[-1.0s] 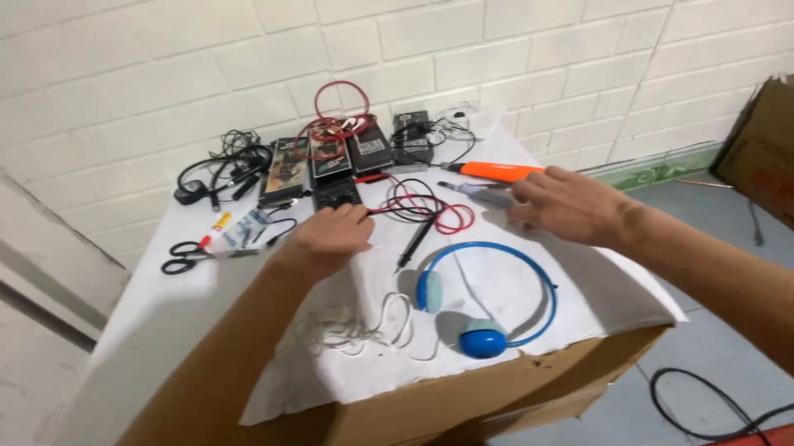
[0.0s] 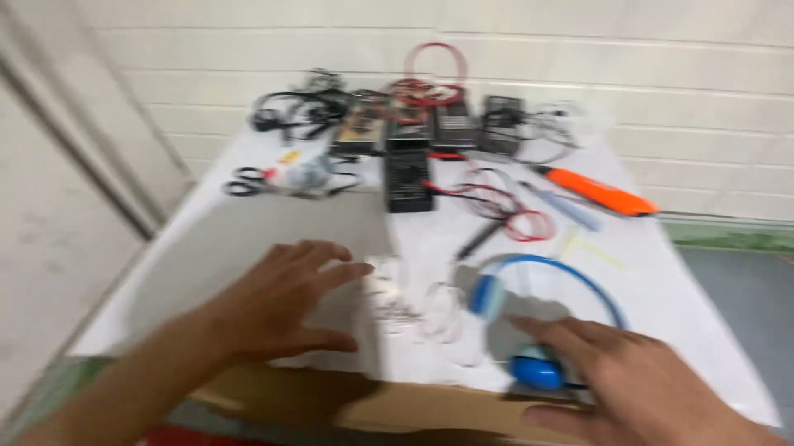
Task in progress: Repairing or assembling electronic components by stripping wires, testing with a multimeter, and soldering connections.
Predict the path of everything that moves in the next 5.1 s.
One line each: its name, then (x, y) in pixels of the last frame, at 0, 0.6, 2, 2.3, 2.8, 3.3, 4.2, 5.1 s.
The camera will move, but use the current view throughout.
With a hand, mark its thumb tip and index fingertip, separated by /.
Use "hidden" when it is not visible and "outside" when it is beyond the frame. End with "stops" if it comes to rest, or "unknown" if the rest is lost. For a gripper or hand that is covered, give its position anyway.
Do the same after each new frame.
white headphone cable with inline control: (403, 307) (297, 276) (356, 274) (341, 260) (346, 209) (341, 223) (350, 224) (359, 224)
small brush with light blue handle: (564, 207) (564, 207) (547, 193) (543, 190) (433, 230) (410, 257) (428, 262) (425, 272)
left hand: (350, 348)/(368, 270) (240, 309)/(273, 264) (337, 275)/(353, 247) (330, 259)/(355, 236) (342, 224)/(358, 195) (344, 244)/(335, 196) (345, 241)/(335, 187) (343, 236)/(358, 212)
right hand: (525, 418)/(514, 320) (492, 384)/(452, 270) (573, 198)/(576, 195) (556, 195)/(564, 201) (418, 251)/(429, 237) (399, 275)/(401, 237) (416, 273)/(414, 251) (410, 284)/(419, 256)

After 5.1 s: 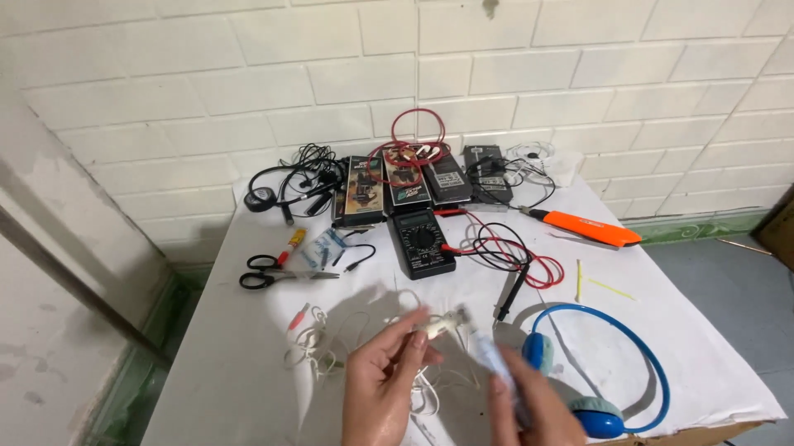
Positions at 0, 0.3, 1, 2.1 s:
white headphone cable with inline control: (439, 327) (428, 333) (432, 321) (422, 324)
small brush with light blue handle: (488, 351) (469, 353) (434, 351) (516, 353)
left hand: (423, 339)/(425, 308) (417, 338)/(426, 317) (416, 337)/(391, 297) (404, 339)/(403, 327)
right hand: (495, 376)/(494, 346) (478, 378)/(474, 353) (443, 373)/(435, 355) (515, 371)/(511, 367)

